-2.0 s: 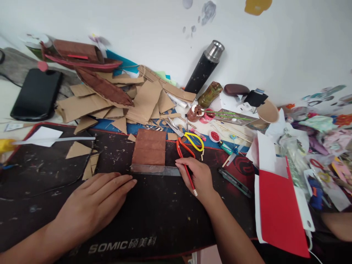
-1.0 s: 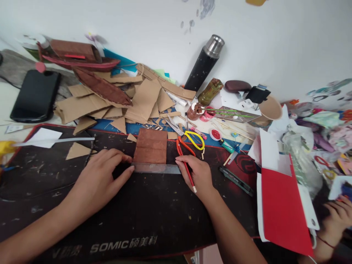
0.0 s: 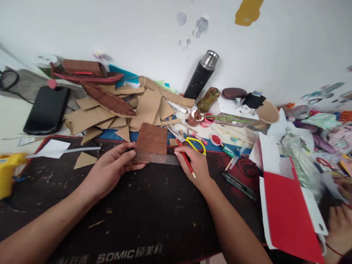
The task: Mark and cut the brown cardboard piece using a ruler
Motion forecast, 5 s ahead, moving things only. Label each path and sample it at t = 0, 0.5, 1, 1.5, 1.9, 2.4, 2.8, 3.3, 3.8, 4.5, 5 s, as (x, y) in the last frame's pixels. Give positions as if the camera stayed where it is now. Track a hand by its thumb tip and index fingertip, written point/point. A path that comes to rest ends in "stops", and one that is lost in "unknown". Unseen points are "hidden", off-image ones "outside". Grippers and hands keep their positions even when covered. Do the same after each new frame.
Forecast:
left hand: (139, 150)/(136, 148) (142, 154)/(137, 151) (139, 156)/(140, 147) (139, 155)/(138, 149) (141, 155)/(140, 150) stops

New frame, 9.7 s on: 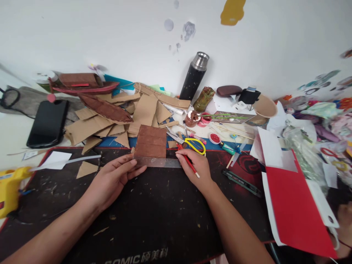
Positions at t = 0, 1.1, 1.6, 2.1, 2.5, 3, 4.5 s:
metal ruler: (162, 163) (162, 163) (162, 163) (162, 161) (159, 159) stops
red pencil: (188, 160) (188, 160) (188, 160) (198, 157) (201, 164) (163, 165) (162, 164)
right hand: (178, 155)/(173, 156) (178, 155)/(174, 155) (178, 155)/(174, 155) (189, 148)/(185, 148) (186, 148)/(177, 158) (150, 154)/(145, 164) (151, 153)/(145, 163)

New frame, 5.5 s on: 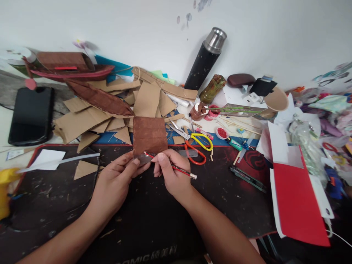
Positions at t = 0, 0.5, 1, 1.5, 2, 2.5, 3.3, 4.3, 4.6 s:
metal ruler: (164, 155) (164, 155) (164, 156) (164, 156) (164, 156) (164, 156) (163, 156) (165, 159) (164, 162)
red pencil: (171, 165) (172, 166) (170, 166) (170, 166) (169, 166) (171, 166) (184, 166) (185, 161) (181, 162)
left hand: (143, 157)/(145, 154) (143, 157)/(144, 154) (144, 157)/(146, 154) (143, 157)/(145, 154) (144, 157)/(146, 155) (144, 157)/(145, 156) (144, 157)/(144, 153) (148, 163)/(146, 153) (145, 160)/(144, 153)
right hand: (159, 154)/(151, 163) (160, 155)/(152, 164) (158, 154)/(150, 164) (159, 155)/(151, 164) (158, 154)/(150, 163) (159, 156)/(151, 164) (173, 153)/(164, 158) (173, 151)/(167, 148) (169, 153)/(163, 152)

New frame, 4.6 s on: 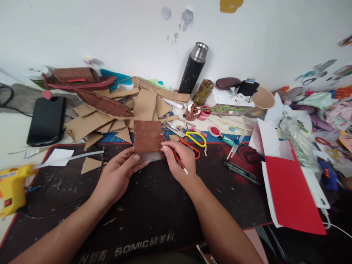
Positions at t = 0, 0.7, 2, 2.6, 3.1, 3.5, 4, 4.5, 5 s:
red pencil: (175, 154) (169, 164) (163, 163) (168, 161) stops
right hand: (164, 147)/(159, 146) (157, 154)/(151, 161) (150, 155)/(144, 161) (156, 152)/(149, 159) (153, 153)/(147, 159) (153, 153)/(148, 158) (154, 150)/(147, 158) (155, 150)/(148, 158) (155, 150)/(149, 161)

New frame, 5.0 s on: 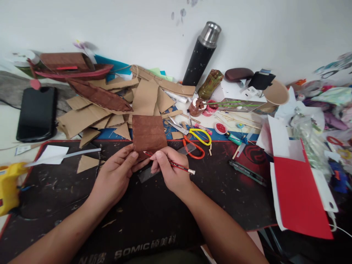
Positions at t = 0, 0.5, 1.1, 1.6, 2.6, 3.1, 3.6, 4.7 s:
reddish-brown cardboard square: (150, 136) (149, 136) (146, 135) (148, 134) (144, 130) stops
metal ruler: (165, 164) (165, 164) (165, 163) (166, 158) (165, 132) (159, 137) (157, 137) (156, 137)
red pencil: (169, 162) (176, 160) (189, 163) (186, 162) (188, 162) (179, 166) (174, 164) (171, 165)
left hand: (143, 150)/(144, 145) (141, 150)/(143, 145) (136, 148)/(136, 145) (135, 150)/(134, 146) (133, 153)/(132, 147) (138, 150)/(134, 148) (141, 151)/(137, 148) (141, 153)/(135, 148)
right hand: (157, 151)/(149, 161) (165, 149)/(156, 155) (177, 160)/(174, 153) (176, 160)/(174, 156) (171, 151)/(175, 155) (165, 155)/(167, 159) (162, 155)/(165, 160) (159, 156)/(164, 159)

